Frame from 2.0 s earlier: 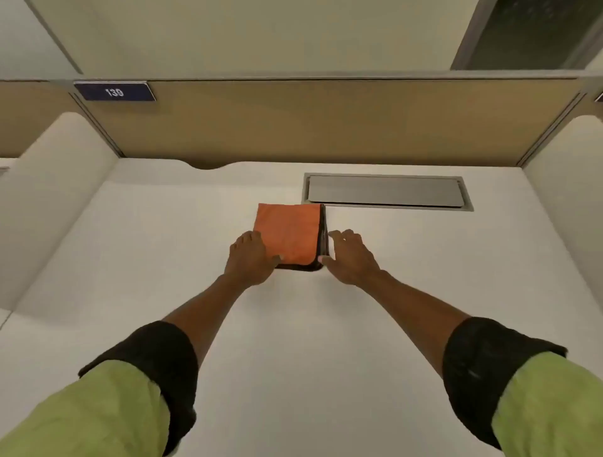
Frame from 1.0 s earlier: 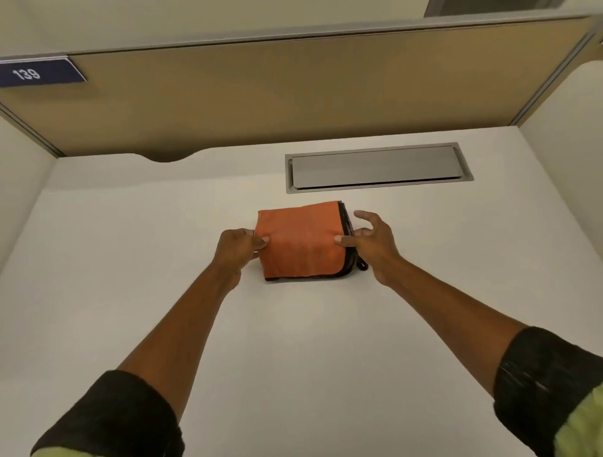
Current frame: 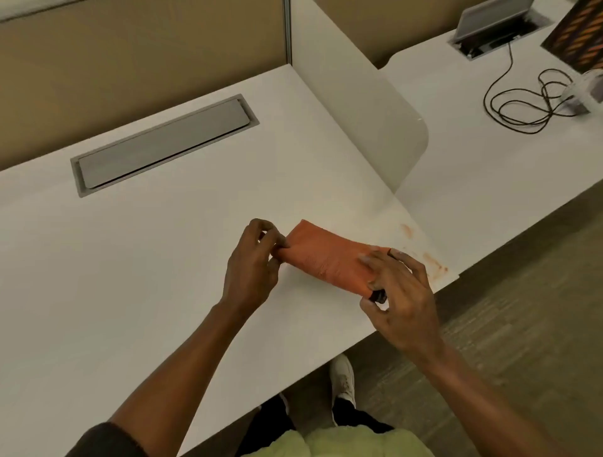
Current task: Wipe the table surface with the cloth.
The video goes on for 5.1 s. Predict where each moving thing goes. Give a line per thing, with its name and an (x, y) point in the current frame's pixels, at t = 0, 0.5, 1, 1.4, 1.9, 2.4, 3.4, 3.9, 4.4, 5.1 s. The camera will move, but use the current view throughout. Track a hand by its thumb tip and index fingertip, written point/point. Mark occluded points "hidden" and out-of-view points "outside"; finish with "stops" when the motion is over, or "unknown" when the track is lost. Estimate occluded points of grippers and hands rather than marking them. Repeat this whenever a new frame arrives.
orange cloth with black trim: (330, 259) (328, 292) (351, 297) (356, 280) (345, 277) (354, 280) (383, 278) (382, 282) (369, 273) (408, 253)
left hand: (277, 262)/(282, 247) (245, 296)/(265, 273) (289, 277)/(284, 255) (294, 279)/(288, 255) (267, 294)/(287, 256) (266, 294)/(285, 257) (312, 275)/(306, 250) stops
right hand: (365, 290)/(370, 263) (329, 342)/(325, 306) (344, 316)/(335, 276) (343, 288)/(341, 251) (334, 284)/(329, 251) (347, 285)/(346, 252) (374, 288)/(370, 251) (373, 291)/(367, 254) (363, 283)/(352, 248) (390, 256)/(402, 222)

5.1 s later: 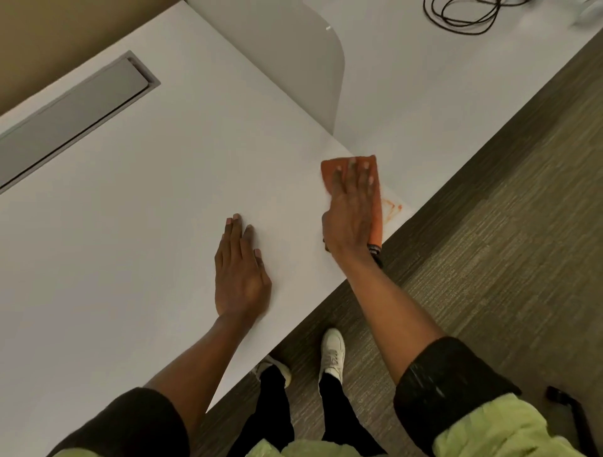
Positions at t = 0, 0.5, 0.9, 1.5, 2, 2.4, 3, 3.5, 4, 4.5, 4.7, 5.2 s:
orange cloth with black trim: (354, 200) (351, 187) (324, 188) (353, 181) (354, 189) (323, 235) (349, 222) (359, 231) (349, 235) (369, 235) (394, 210) (374, 201)
right hand: (337, 207)/(342, 165) (339, 192)/(340, 151) (319, 193)/(307, 155) (346, 190)/(341, 148) (348, 200)/(338, 158) (317, 248)/(300, 209) (346, 231)/(330, 190) (357, 243)/(339, 201) (351, 247)/(326, 209) (368, 250)/(353, 210) (384, 222)/(379, 181) (364, 210)/(353, 170)

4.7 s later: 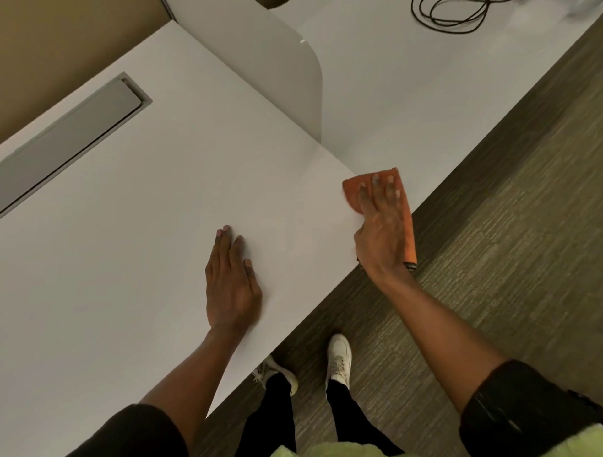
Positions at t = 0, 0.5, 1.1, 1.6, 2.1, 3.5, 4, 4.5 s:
orange cloth with black trim: (383, 215) (363, 206) (371, 234) (343, 286) (335, 297) (382, 263) (397, 244) (383, 255)
left hand: (243, 258)/(235, 234) (243, 258)/(234, 234) (239, 260)/(234, 235) (244, 260)/(237, 237) (264, 265)/(252, 240) (317, 230)/(295, 213) stops
right hand: (374, 227)/(367, 186) (353, 216)/(340, 177) (362, 253)/(349, 211) (338, 305)/(328, 263) (321, 321)/(337, 281) (372, 276)/(396, 249) (383, 259)/(407, 231) (382, 262)/(398, 237)

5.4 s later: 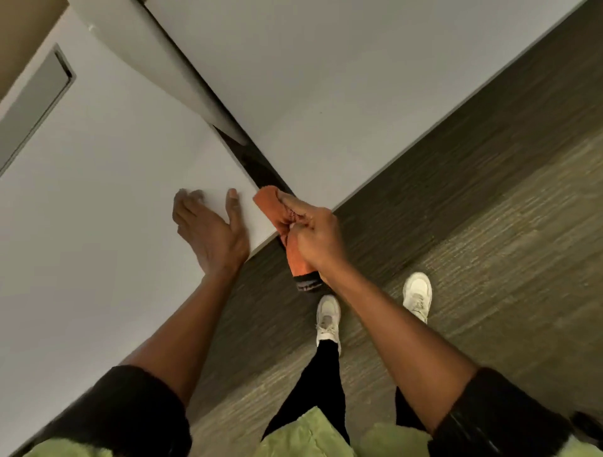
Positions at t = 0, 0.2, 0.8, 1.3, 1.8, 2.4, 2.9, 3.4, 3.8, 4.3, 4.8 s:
orange cloth with black trim: (288, 234) (273, 203) (239, 159) (275, 213) (254, 182) (252, 184) (247, 227) (173, 310) (214, 239) (147, 296) (46, 303)
left hand: (228, 192)/(200, 194) (224, 193)/(199, 194) (220, 200)/(200, 196) (221, 201)/(199, 196) (217, 201)/(199, 196) (195, 209)/(193, 197) (149, 295)/(127, 274) (136, 325)/(118, 298) (133, 329)/(115, 301) (125, 317)/(121, 298) (34, 317)/(16, 299)
right hand: (295, 227)/(285, 193) (277, 199)/(266, 169) (248, 153)/(232, 129) (276, 204)/(261, 174) (255, 174)/(237, 145) (257, 197)/(217, 164) (258, 246)/(214, 217) (188, 326)/(132, 313) (217, 251)/(184, 218) (155, 305)/(110, 299) (67, 296)/(9, 282)

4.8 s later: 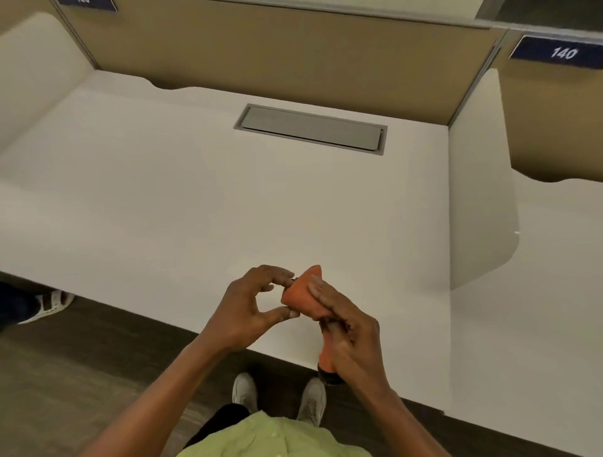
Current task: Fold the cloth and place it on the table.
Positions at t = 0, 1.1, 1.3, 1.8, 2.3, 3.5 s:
orange cloth with black trim: (315, 311) (174, 252) (183, 236) (193, 226) (172, 196) (196, 130)
left hand: (298, 309)/(294, 281) (168, 235)/(164, 228) (155, 227)/(148, 219) (154, 216)/(151, 207) (123, 179)/(129, 170) (183, 139)/(185, 122)
right hand: (325, 318)/(320, 282) (201, 239)/(211, 217) (218, 232)/(218, 219) (239, 207)/(236, 196) (220, 175)/(214, 165) (204, 136)/(211, 125)

